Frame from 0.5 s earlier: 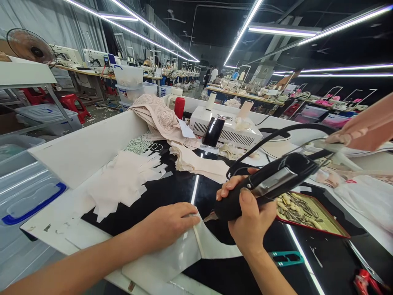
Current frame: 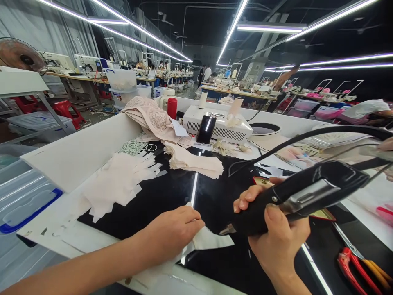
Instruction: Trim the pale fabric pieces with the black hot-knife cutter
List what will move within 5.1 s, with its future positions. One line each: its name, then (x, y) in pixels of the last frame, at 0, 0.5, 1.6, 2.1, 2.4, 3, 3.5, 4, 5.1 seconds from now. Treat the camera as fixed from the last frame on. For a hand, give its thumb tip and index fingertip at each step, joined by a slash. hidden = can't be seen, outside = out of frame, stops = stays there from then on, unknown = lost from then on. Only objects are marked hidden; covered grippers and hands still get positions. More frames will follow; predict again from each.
black hot-knife cutter: (294, 198) (314, 212) (316, 212) (293, 206) (290, 203) (270, 195) (263, 187) (259, 185) (303, 191)
pale curved fabric piece: (192, 243) (195, 236) (187, 229) (187, 229) (187, 228) (190, 229) (190, 230) (191, 231) (199, 232)
left hand: (190, 227)/(203, 231) (194, 232)/(205, 236) (201, 267)/(205, 243) (202, 266)/(209, 241) (203, 265)/(210, 242) (204, 265)/(210, 241) (206, 264)/(211, 242) (206, 264)/(211, 240) (199, 225)/(197, 230)
right hand: (262, 198)/(272, 182) (272, 214)/(282, 195) (275, 213)/(284, 195) (258, 206)/(265, 188) (254, 202)/(264, 185) (240, 194)/(251, 182) (236, 189)/(243, 185) (231, 186)/(239, 180) (327, 223)/(366, 219)

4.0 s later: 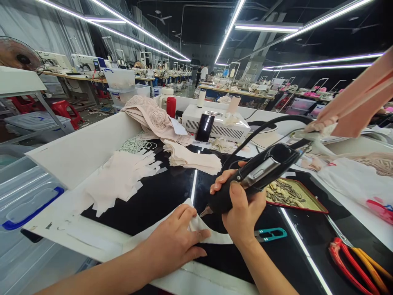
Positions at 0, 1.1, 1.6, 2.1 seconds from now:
black hot-knife cutter: (254, 177) (295, 182) stops
pale curved fabric piece: (190, 225) (198, 225) (181, 217) (192, 171)
left hand: (205, 254)/(210, 233) (198, 220)/(197, 224) (201, 176)/(200, 173) (180, 146)/(180, 141)
right hand: (228, 179)/(236, 173) (315, 210)/(350, 206) (193, 202)/(191, 195) (201, 165)/(198, 168)

